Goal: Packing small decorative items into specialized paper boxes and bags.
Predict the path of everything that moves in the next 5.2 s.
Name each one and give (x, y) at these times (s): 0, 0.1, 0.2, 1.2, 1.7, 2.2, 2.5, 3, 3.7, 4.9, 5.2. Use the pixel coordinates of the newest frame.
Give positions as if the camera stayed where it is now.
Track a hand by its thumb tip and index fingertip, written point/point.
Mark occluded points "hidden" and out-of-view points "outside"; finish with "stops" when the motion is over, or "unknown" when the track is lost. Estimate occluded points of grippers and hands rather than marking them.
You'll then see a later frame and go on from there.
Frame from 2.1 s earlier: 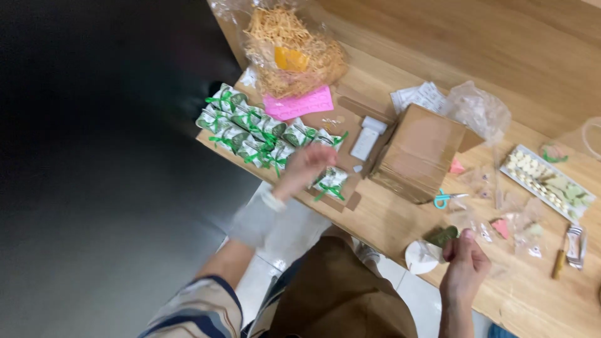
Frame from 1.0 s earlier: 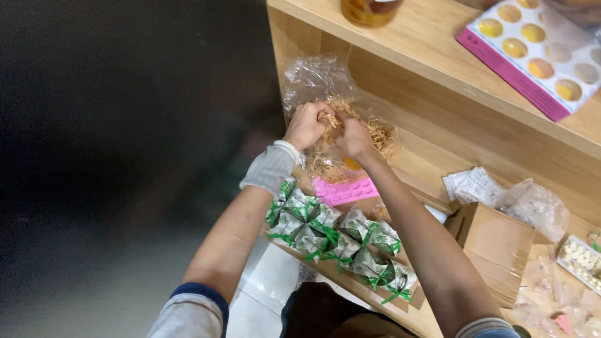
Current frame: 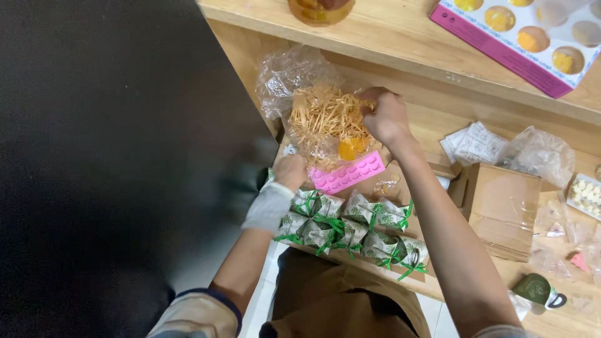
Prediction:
clear plastic bag of shredded paper: (324, 122) (324, 122) (327, 124) (356, 132) (360, 134) (348, 134) (353, 131) (365, 134) (360, 179) stops
wad of shredded paper: hidden hidden hidden hidden hidden hidden (379, 116) (426, 119) (486, 214) (430, 200) (442, 207)
left hand: (303, 171)/(304, 170) (304, 171)/(304, 169) (305, 175)/(304, 171) (331, 122)/(345, 98) (338, 126)/(342, 107) (363, 146)/(355, 114) (351, 125)/(357, 114) (330, 109)/(329, 102) (294, 188)/(297, 185) (425, 180)/(429, 174) (392, 191)/(390, 164)
right hand: (364, 111)/(360, 97) (370, 112)/(366, 100) (377, 117)/(375, 108) (363, 134)/(364, 121) (396, 105)/(387, 103) (366, 124)/(374, 121) (388, 96)/(383, 93) (417, 117)/(411, 113) (501, 184)/(501, 185) (436, 172)/(426, 181) (454, 173)/(449, 181)

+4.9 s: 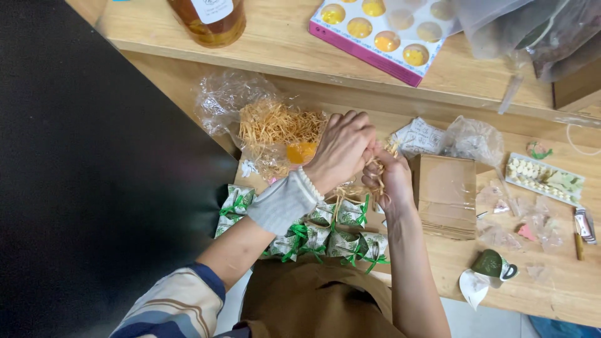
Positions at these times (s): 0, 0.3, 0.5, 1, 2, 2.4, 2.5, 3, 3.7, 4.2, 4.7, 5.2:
wad of shredded paper: (377, 167) (387, 171) (376, 169) (329, 163) (331, 169) (342, 159) (344, 159) (334, 161) hidden hidden hidden hidden
left hand: (368, 149)/(370, 144) (339, 162)/(335, 141) (311, 158)/(330, 159) (323, 154)/(342, 155) (328, 152)/(341, 151) (330, 140)/(355, 135) (325, 141)/(354, 132) (332, 143)/(350, 133) (333, 139)/(365, 143) (328, 136)/(356, 130) (330, 142)/(353, 135) (321, 138)/(348, 131)
right hand: (379, 143)/(372, 152) (390, 139)/(387, 146) (385, 134)/(381, 143) (329, 172)/(327, 160) (332, 176)/(325, 169) (345, 149)/(349, 141) (353, 145)/(353, 127) (339, 152)/(338, 138) (337, 169)/(339, 160) (347, 144)/(341, 135) (339, 153)/(331, 137) (327, 176)/(322, 147)

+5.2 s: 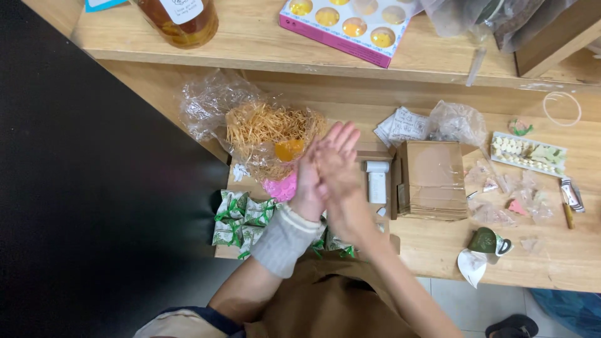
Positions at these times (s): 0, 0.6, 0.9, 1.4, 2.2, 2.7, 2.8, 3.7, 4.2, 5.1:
open green and white paper gift box: (481, 249) (481, 249) (481, 249) (481, 249) (481, 249) (481, 249) (481, 249) (481, 249) (481, 249) (597, 321)
left hand: (314, 138)/(341, 128) (311, 142)/(343, 131) (314, 147)/(343, 152) (326, 145)/(326, 168) (343, 166)/(372, 152) (325, 153)/(363, 147) (321, 150)/(353, 145) (342, 157)/(380, 166) (460, 238)/(471, 245) (517, 280)/(504, 271)
right hand: (322, 178)/(316, 148) (320, 178)/(320, 138) (309, 204)/(322, 158) (344, 224)/(337, 207) (340, 175)/(334, 152) (332, 170)/(327, 142) (338, 174)/(335, 146) (370, 193)/(369, 182) (482, 288)/(494, 301) (535, 304)/(531, 311)

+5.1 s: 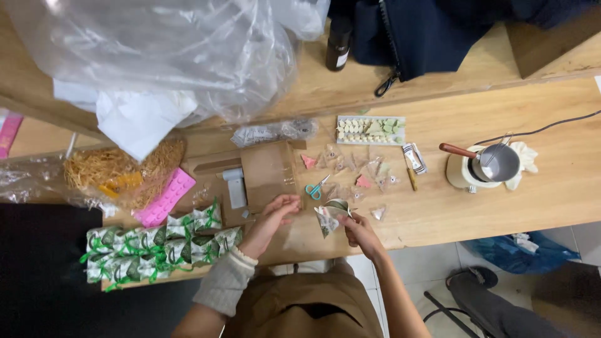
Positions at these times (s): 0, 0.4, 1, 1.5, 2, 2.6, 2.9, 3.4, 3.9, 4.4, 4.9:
clear plastic bag of shredded paper: (113, 174) (113, 174) (113, 174) (113, 174) (113, 174) (113, 174) (113, 174) (113, 174) (124, 91) (138, 96) (126, 101)
wad of shredded paper: hidden (308, 209) (247, 184) (251, 172) (291, 153) (305, 150) hidden hidden hidden hidden hidden
open green and white paper gift box: (332, 215) (258, 228) (232, 199) (242, 174) (276, 154) (296, 149) (307, 156) (314, 164) (312, 166) (309, 168) (290, 187)
left hand: (293, 204)/(298, 200) (261, 247)/(280, 192) (257, 203)/(248, 156) (265, 185)/(251, 143) (288, 166)/(280, 129) (301, 158)/(293, 130) (312, 163)/(297, 138) (170, 115)/(163, 106) (140, 117)/(137, 112) (142, 103)/(131, 91) (124, 153)/(117, 142)
right hand: (340, 218)/(344, 225) (286, 221)/(295, 212) (246, 192)/(245, 172) (277, 190)/(250, 166) (284, 172)/(290, 113) (306, 163)/(314, 114) (324, 165)/(331, 145) (330, 160)/(341, 136) (327, 160)/(329, 149) (317, 161)/(317, 153) (276, 155)/(273, 148)

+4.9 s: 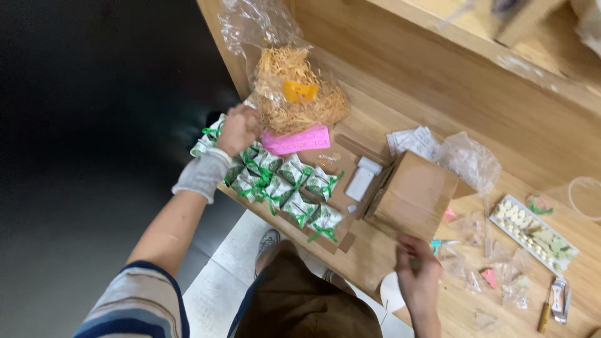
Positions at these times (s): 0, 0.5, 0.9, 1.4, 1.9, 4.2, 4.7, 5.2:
clear plastic bag of shredded paper: (293, 86) (273, 103) (270, 118) (274, 118) (265, 116) hidden hidden hidden
left hand: (255, 127)/(257, 114) (238, 115)/(242, 105) (240, 112)/(249, 98) (247, 88)/(261, 66) (270, 103)/(259, 98) outside outside outside
right hand: (399, 246)/(400, 236) (283, 93)/(266, 81) (285, 119)/(297, 107) (284, 126)/(282, 114) (296, 123)/(294, 113) unknown

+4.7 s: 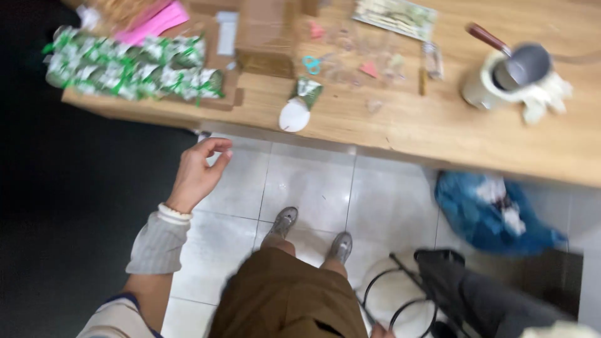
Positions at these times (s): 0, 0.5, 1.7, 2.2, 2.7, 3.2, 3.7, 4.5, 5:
open cardboard box with shipping label: hidden hidden (169, 106) (169, 106) (169, 106) (156, 104) (165, 105) (204, 209) (185, 228)
small closed cardboard box: hidden hidden (221, 135) (223, 154) (222, 156) (219, 159) (216, 168) (205, 165) (205, 165)
yellow helmet: hidden hidden (211, 104) (206, 133) (194, 144) (180, 163) stops
left hand: (230, 153)/(228, 143) (221, 205)/(217, 201) (226, 146)/(218, 131) (231, 170)/(223, 154) (231, 172)/(222, 155) (231, 174)/(223, 156) (223, 179)/(217, 167) (187, 237)/(188, 233) (171, 251)/(161, 240)

